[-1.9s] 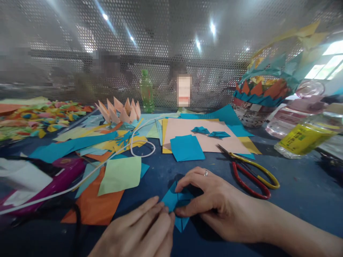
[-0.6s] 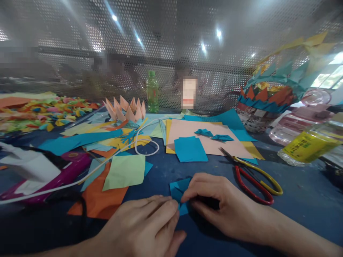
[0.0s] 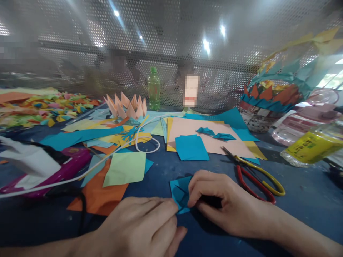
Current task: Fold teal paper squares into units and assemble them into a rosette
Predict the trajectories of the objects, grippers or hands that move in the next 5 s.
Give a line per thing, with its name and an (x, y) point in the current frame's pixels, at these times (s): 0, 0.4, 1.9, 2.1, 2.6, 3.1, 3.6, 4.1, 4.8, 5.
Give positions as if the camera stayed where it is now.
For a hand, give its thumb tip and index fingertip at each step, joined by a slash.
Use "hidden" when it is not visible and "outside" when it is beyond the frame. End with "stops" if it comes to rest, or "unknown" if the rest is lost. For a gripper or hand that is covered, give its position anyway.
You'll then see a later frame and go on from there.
left hand: (179, 220)/(179, 225) (180, 217)/(177, 223) (184, 229)/(185, 218) (185, 229)/(185, 216) (180, 223)/(185, 217) (179, 223)/(184, 216) (180, 223)/(183, 219) (183, 227)/(182, 221) (193, 229)/(182, 218) (194, 230)/(185, 214)
right hand: (200, 202)/(191, 211) (198, 201)/(190, 210) (208, 205)/(191, 219) (212, 206)/(190, 219) (211, 212)/(187, 220) (198, 202)/(185, 206) (196, 206)/(193, 210) (199, 206)/(192, 211) (202, 212)/(196, 218) (208, 205)/(189, 206)

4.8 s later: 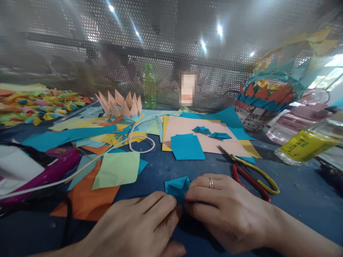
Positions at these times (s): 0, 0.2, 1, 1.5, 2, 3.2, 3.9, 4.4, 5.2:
partly folded teal paper square: (178, 190) (177, 190) (180, 197) (181, 178) (185, 189) (180, 190) (180, 189) (181, 188) (185, 190)
left hand: (187, 234)/(176, 221) (188, 235)/(180, 218) (177, 236)/(176, 220) (175, 227)/(178, 216) (173, 226)/(181, 191) (176, 230)/(177, 210) (179, 232)/(182, 209) (184, 240)/(182, 211) (181, 234)/(180, 211)
right hand: (198, 214)/(191, 221) (203, 207)/(184, 208) (205, 197)/(178, 197) (199, 189)/(189, 194) (196, 202)/(183, 198) (194, 196)/(180, 203) (205, 204)/(188, 211) (205, 200)/(193, 213) (209, 193)/(199, 203)

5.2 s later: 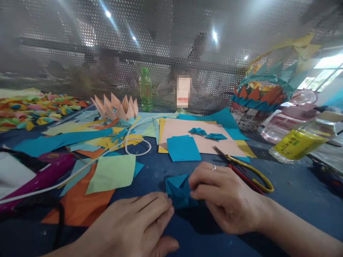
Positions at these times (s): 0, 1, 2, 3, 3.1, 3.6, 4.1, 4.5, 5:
partly folded teal paper square: (180, 191) (182, 191) (176, 197) (174, 197) (174, 196) (174, 197) (173, 194) (175, 194) (178, 197)
left hand: (174, 237)/(175, 214) (173, 231)/(173, 214) (179, 234)/(177, 214) (177, 244)/(173, 227) (174, 241)/(173, 225) (175, 234)/(172, 225) (173, 236)/(178, 217) (177, 240)/(175, 220) (172, 243)/(172, 219)
right hand: (204, 194)/(194, 205) (202, 183)/(198, 194) (197, 206)/(184, 210) (190, 211)/(178, 217) (190, 208)/(176, 214) (196, 212)/(183, 224) (198, 213)/(187, 227) (204, 215)/(182, 226) (200, 216)/(198, 229)

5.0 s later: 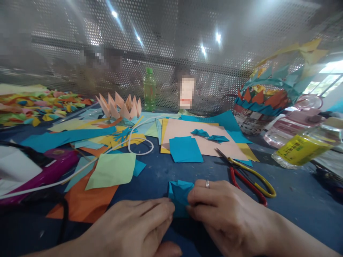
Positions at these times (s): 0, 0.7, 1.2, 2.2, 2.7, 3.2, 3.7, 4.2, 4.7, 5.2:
partly folded teal paper square: (180, 197) (183, 200) (179, 192) (178, 195) (180, 195) (180, 193) (180, 193) (183, 197) (184, 198) (185, 206)
left hand: (175, 242)/(175, 219) (177, 241)/(176, 225) (179, 240)/(185, 211) (179, 239)/(181, 223) (185, 248)/(181, 219) (187, 247)/(181, 220) (183, 246)/(181, 220) (181, 243)/(179, 220) (171, 207)/(177, 198) (162, 193)/(176, 187)
right hand: (202, 218)/(200, 230) (206, 192)/(181, 194) (202, 208)/(191, 208) (204, 208)/(192, 218) (206, 209)/(194, 224) (200, 218)/(199, 229) (201, 214)/(205, 227) (206, 191)/(181, 192) (200, 183)/(183, 181) (190, 192)/(191, 188)

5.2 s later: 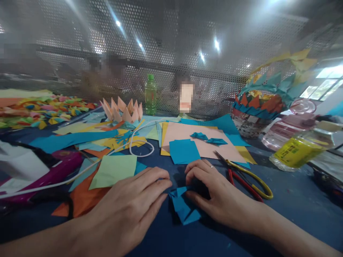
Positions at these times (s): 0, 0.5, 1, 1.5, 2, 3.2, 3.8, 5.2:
partly folded teal paper square: (184, 205) (184, 186) (181, 212) (182, 174) (187, 163) (182, 212) (188, 226) (175, 195)
left hand: (162, 192)/(175, 187) (170, 200)/(170, 165) (140, 189)/(171, 187) (154, 188)/(174, 173) (153, 183)/(169, 169) (154, 204)/(180, 196) (151, 211)/(181, 215) (162, 189)/(161, 199)
right hand: (189, 192)/(190, 189) (203, 184)/(202, 186) (204, 198)/(198, 210) (193, 175)/(196, 178) (197, 167)/(196, 166) (187, 188)/(178, 181) (201, 189)/(191, 190) (188, 196)/(183, 201)

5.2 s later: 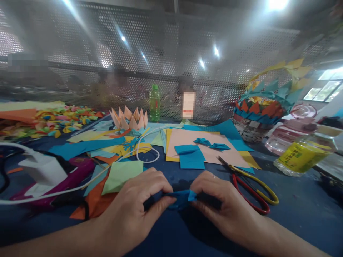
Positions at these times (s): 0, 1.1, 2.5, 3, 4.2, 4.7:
left hand: (170, 193)/(169, 202) (173, 199)/(165, 209) (173, 199)/(171, 197) (171, 194)/(171, 200) (172, 194)/(171, 207) (175, 200)/(171, 214)
right hand: (194, 200)/(190, 205) (190, 202)/(195, 210) (191, 203)/(182, 194) (188, 200)/(187, 205) (186, 205)/(186, 208) (185, 208)/(188, 213)

